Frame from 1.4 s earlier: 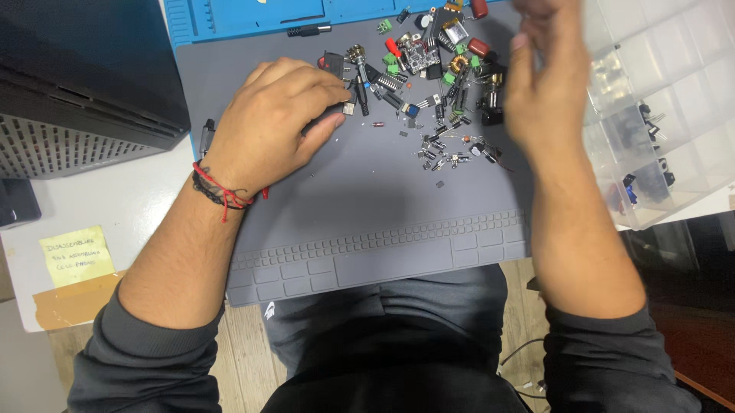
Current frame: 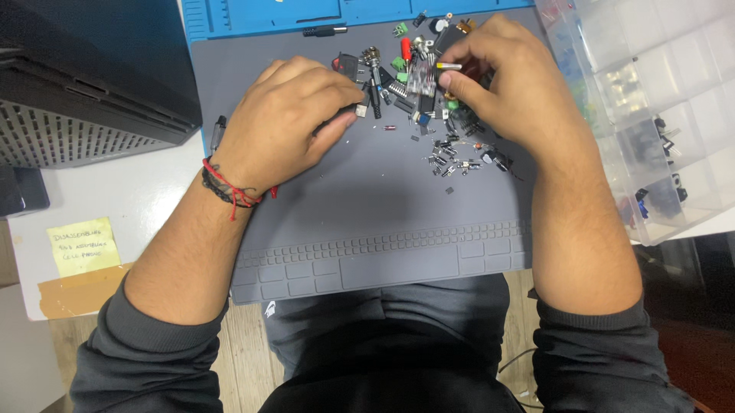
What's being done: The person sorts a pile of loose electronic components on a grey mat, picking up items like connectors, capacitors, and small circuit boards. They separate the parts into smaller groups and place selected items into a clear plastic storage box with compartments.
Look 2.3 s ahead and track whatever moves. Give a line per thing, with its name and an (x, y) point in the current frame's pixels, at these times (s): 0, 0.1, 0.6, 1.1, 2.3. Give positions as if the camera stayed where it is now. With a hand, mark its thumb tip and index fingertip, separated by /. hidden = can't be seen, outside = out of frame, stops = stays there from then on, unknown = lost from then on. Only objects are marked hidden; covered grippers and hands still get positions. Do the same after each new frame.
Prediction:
small silver battery with yellow tape: (449, 67) (449, 61) (465, 55) stops
left hand: (353, 113)/(357, 105) (352, 112)/(355, 104) (351, 111)/(355, 101) (352, 112)/(358, 99) (311, 68)/(315, 36)
right hand: (443, 79)/(444, 62) (444, 72)/(444, 66) (484, 59)/(471, 42) (512, 33)/(503, 16) (465, 90)/(467, 79)

